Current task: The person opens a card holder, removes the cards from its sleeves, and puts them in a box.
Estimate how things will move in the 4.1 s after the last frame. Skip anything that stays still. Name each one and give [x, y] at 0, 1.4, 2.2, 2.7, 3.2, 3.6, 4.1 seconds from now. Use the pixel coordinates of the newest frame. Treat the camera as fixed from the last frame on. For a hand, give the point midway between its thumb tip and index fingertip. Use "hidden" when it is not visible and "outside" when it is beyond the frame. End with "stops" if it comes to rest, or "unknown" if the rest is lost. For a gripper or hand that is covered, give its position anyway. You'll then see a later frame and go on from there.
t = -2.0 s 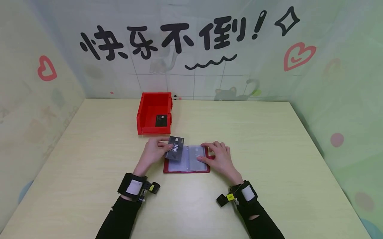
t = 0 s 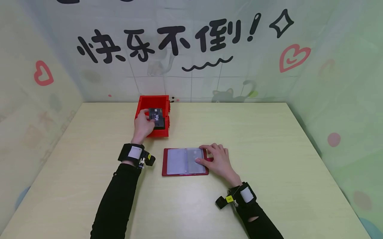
left hand: [150, 115] [160, 129] [172, 137] [182, 155] [182, 157] [182, 155] [182, 150]

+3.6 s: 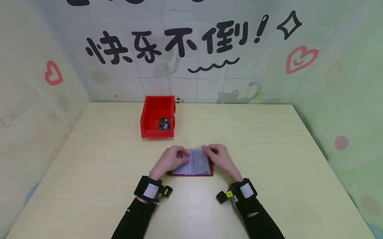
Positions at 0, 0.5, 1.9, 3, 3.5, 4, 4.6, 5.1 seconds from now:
black VIP card: hidden [201, 162] [201, 162] [197, 161] [196, 161] [192, 161] [186, 159] [182, 158]
left hand: [187, 156] [187, 151] [178, 150] [186, 151] [187, 153] [186, 154] [183, 151] [178, 150]

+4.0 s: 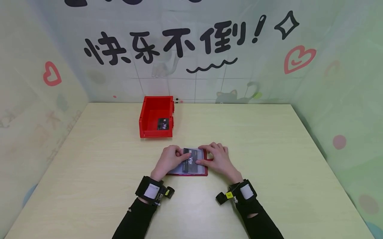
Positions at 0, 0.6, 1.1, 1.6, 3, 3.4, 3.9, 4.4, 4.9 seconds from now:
black VIP card: [190, 161] [185, 159] [181, 158] [176, 152] [160, 123] [160, 121] [162, 120] [164, 122] [164, 123]
left hand: [185, 154] [181, 151] [177, 150] [171, 144] [153, 119] [155, 118] [159, 117] [162, 121] [163, 128]

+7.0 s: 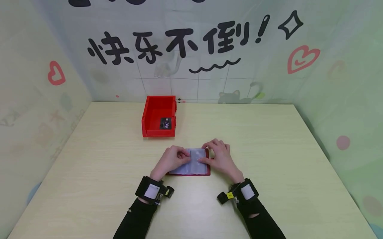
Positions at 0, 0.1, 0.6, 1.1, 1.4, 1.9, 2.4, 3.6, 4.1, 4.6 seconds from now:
left hand: [188, 157] [187, 157] [187, 153] [189, 153] [186, 155] [180, 154] [175, 150] [186, 153] stops
right hand: [198, 153] [199, 154] [196, 152] [190, 156] [190, 156] [196, 153] stops

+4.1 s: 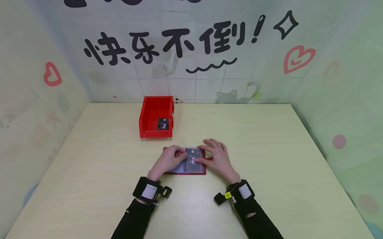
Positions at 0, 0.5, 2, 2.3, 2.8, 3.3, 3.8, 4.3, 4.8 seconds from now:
black VIP card: [194, 161] [193, 160] [180, 159] [178, 157] [173, 153] [163, 139] [161, 128] [160, 122] [161, 120]
left hand: [184, 152] [183, 153] [176, 151] [173, 150] [168, 146] [159, 133] [154, 123] [153, 118] [155, 116]

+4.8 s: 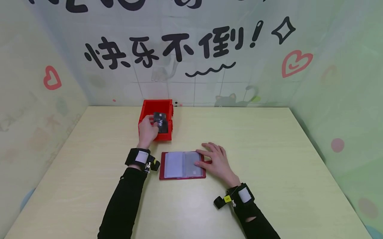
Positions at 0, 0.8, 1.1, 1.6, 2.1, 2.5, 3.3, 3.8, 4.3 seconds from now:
left hand: [154, 119] [162, 128] [163, 132] [172, 137] [182, 159] [182, 158] [182, 158] [183, 154] [177, 151]
right hand: [194, 156] [194, 156] [194, 156] [194, 156] [194, 156] [193, 156] [193, 151] [186, 157] [182, 160]

